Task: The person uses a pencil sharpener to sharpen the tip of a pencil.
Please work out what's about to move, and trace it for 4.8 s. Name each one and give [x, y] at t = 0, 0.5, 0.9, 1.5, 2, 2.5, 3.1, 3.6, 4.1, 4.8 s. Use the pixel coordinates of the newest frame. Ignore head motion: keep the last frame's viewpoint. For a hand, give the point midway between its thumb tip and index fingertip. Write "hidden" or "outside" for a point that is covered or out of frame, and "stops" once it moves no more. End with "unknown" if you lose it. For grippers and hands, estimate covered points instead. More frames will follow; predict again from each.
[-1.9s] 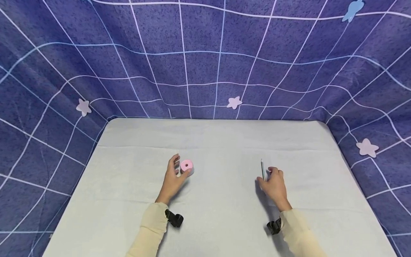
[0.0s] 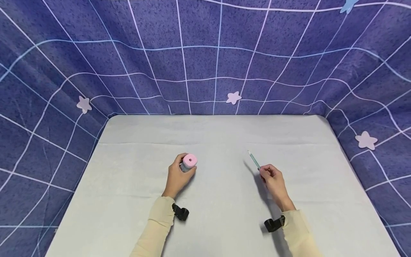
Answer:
pink and blue pencil sharpener: [189, 162] [193, 163] [201, 166] [208, 175] [205, 180] [208, 188] [211, 180] [203, 179] [209, 184] [205, 181]
green pencil: [258, 166] [247, 167] [234, 170] [226, 174] [223, 180] [223, 190] [226, 180] [220, 180] [224, 184] [221, 182]
left hand: [188, 161] [192, 162] [197, 165] [208, 174] [207, 183] [211, 190] [211, 179] [207, 183] [212, 185] [208, 185]
right hand: [255, 170] [247, 171] [236, 174] [227, 176] [222, 180] [216, 187] [219, 181] [217, 178] [219, 184] [221, 180]

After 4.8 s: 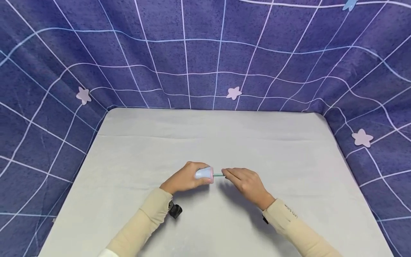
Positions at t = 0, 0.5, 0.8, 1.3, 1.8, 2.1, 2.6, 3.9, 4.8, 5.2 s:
pink and blue pencil sharpener: [204, 174] [209, 182] [214, 185] [207, 172] [209, 174] [215, 182] [212, 179] [216, 182] [209, 175] [218, 186]
green pencil: [221, 175] [225, 182] [229, 185] [223, 171] [223, 174] [227, 181] [225, 177] [226, 182] [223, 175] [228, 184]
left hand: [208, 178] [213, 186] [215, 187] [210, 173] [212, 176] [214, 181] [211, 177] [214, 180] stops
right hand: [221, 174] [221, 182] [221, 189] [221, 172] [220, 173] [221, 183] [219, 179] [220, 184] [221, 173] [223, 186]

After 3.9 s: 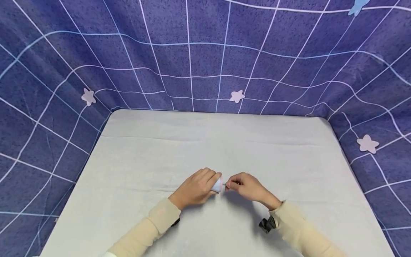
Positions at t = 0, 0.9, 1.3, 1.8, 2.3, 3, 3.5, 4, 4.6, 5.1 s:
pink and blue pencil sharpener: [218, 186] [211, 178] [220, 189] [216, 181] [212, 178] [217, 186] [210, 173] [207, 175] stops
green pencil: [228, 186] [226, 178] [230, 188] [229, 181] [228, 178] [228, 186] [225, 172] [222, 175] stops
left hand: [216, 183] [215, 180] [216, 182] [215, 179] [216, 182] [215, 183] [212, 173] [210, 176] [210, 177] [210, 179]
right hand: [222, 187] [223, 177] [225, 190] [222, 183] [224, 178] [222, 187] [222, 172] stops

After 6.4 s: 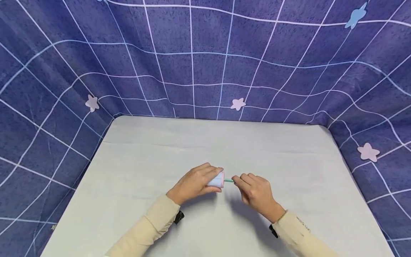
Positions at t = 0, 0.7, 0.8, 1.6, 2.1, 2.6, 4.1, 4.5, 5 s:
pink and blue pencil sharpener: [216, 181] [216, 181] [215, 182] [225, 199] [215, 184] [213, 184] [215, 184] [219, 188] [216, 188]
green pencil: [231, 181] [231, 182] [230, 183] [234, 198] [231, 184] [229, 187] stops
left hand: [218, 182] [216, 182] [218, 184] [224, 195] [217, 184] [219, 189] [221, 187] [222, 188] [217, 188]
right hand: [229, 180] [227, 184] [227, 184] [228, 202] [226, 187] [227, 186] [228, 183] [225, 190] [224, 191]

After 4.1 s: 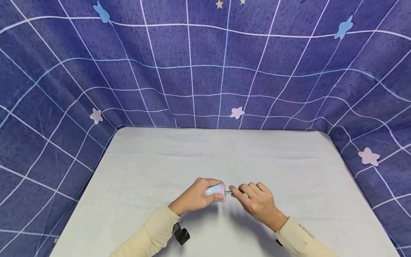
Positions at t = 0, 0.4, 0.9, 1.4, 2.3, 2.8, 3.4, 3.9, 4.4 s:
pink and blue pencil sharpener: [216, 191] [220, 195] [217, 195] [212, 198] [216, 200] [211, 199] [220, 202] [213, 192] [213, 196]
green pencil: [231, 192] [234, 196] [232, 196] [228, 200] [233, 201] [227, 200] [230, 203] [229, 194] [228, 199]
left hand: [221, 194] [222, 195] [217, 195] [218, 200] [218, 199] [216, 202] [219, 202] [217, 195] [219, 199]
right hand: [228, 190] [226, 197] [225, 198] [225, 199] [225, 205] [223, 201] [225, 205] [224, 197] [224, 199]

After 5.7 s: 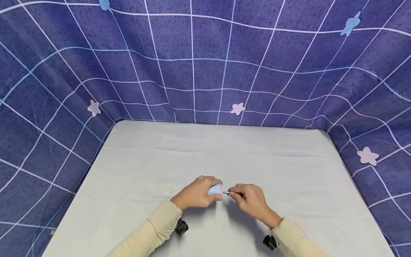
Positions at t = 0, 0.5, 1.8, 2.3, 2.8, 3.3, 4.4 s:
pink and blue pencil sharpener: [216, 190] [216, 191] [216, 193] [212, 190] [220, 199] [216, 193] [218, 204]
green pencil: [229, 193] [231, 193] [232, 194] [227, 192] [230, 197] [231, 193] [227, 203]
left hand: [219, 193] [218, 191] [218, 193] [216, 194] [221, 198] [217, 193] [218, 202]
right hand: [224, 194] [224, 195] [227, 196] [225, 193] [225, 200] [224, 197] [224, 205]

